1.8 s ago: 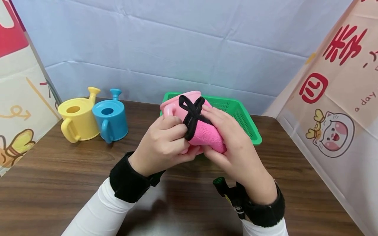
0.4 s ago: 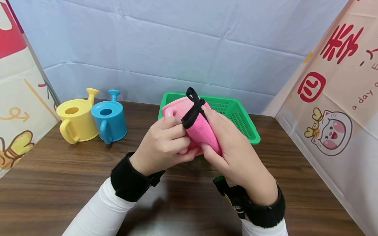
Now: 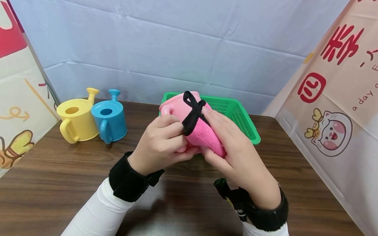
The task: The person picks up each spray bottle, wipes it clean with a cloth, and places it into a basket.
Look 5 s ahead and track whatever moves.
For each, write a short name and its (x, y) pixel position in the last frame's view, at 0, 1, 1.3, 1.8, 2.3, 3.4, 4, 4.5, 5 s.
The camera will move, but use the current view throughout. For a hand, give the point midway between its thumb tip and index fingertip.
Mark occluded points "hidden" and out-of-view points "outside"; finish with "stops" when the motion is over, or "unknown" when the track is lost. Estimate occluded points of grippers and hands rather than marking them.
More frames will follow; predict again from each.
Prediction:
pink watering can: (177, 110) (178, 110) (173, 106) (200, 135) (186, 123) (178, 119) (183, 117) (202, 115) (183, 95)
pink cloth with black trim: (203, 129) (203, 126) (197, 127) (228, 127) (218, 132) (216, 133) (227, 126) (245, 123) (217, 119)
left hand: (194, 147) (198, 150) (191, 143) (204, 169) (188, 154) (179, 147) (170, 125) (184, 123) (162, 108)
right hand: (208, 129) (207, 124) (201, 125) (227, 111) (219, 116) (217, 116) (234, 111) (255, 114) (223, 105)

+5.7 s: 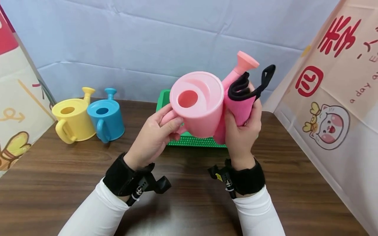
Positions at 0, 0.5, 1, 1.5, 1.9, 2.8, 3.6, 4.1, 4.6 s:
pink watering can: (198, 105) (202, 124) (193, 112) (197, 116) (201, 113) (196, 110) (194, 115) (192, 119) (197, 119)
pink cloth with black trim: (238, 106) (241, 106) (224, 108) (231, 106) (239, 105) (266, 103) (243, 105) (258, 110) (248, 118)
left hand: (187, 109) (186, 129) (177, 120) (181, 124) (192, 116) (184, 109) (183, 110) (180, 115) (176, 121)
right hand: (240, 98) (247, 96) (224, 100) (233, 99) (242, 94) (278, 92) (243, 94) (265, 94) (254, 101)

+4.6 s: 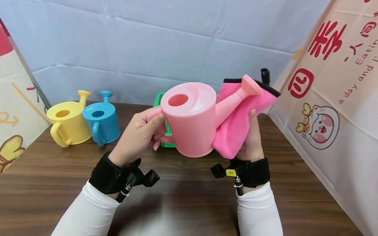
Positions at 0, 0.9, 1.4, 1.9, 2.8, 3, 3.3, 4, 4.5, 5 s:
pink watering can: (191, 119) (186, 107) (164, 94) (183, 103) (195, 103) (190, 86) (194, 81) (222, 116) (217, 119) (210, 118)
pink cloth with black trim: (241, 118) (225, 120) (189, 116) (225, 109) (246, 112) (205, 131) (237, 112) (297, 107) (271, 105) hidden
left hand: (171, 122) (162, 111) (153, 112) (164, 118) (171, 114) (168, 106) (189, 95) (221, 115) (217, 127) unknown
right hand: (246, 102) (221, 105) (190, 116) (224, 99) (240, 100) (223, 102) (251, 98) (322, 91) (290, 89) unknown

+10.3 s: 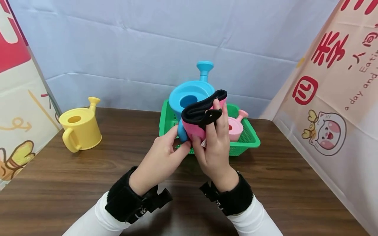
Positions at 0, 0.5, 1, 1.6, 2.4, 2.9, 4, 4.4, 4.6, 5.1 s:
blue watering can: (190, 101) (201, 115) (194, 107) (194, 112) (186, 99) (193, 113) (193, 111) (195, 108) (188, 101) (183, 93)
pink cloth with black trim: (201, 118) (229, 125) (213, 123) (216, 123) (197, 116) (219, 121) (222, 122) (226, 120) (208, 120) (201, 116)
left hand: (195, 137) (195, 143) (194, 135) (195, 136) (190, 131) (192, 131) (191, 133) (186, 130) (184, 125) (184, 125)
right hand: (201, 121) (240, 111) (222, 113) (225, 111) (203, 116) (224, 111) (224, 112) (227, 114) (214, 114) (202, 121)

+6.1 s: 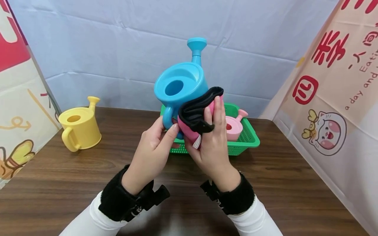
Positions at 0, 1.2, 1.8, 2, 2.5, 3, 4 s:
blue watering can: (180, 92) (208, 115) (189, 105) (190, 105) (198, 101) (185, 92) (185, 92)
pink cloth with black trim: (198, 116) (243, 116) (205, 119) (204, 121) (230, 115) (200, 118) (211, 123)
left hand: (183, 125) (197, 145) (189, 139) (189, 139) (190, 128) (185, 125) (180, 122)
right hand: (202, 119) (243, 110) (213, 114) (210, 115) (225, 115) (204, 117) (219, 112)

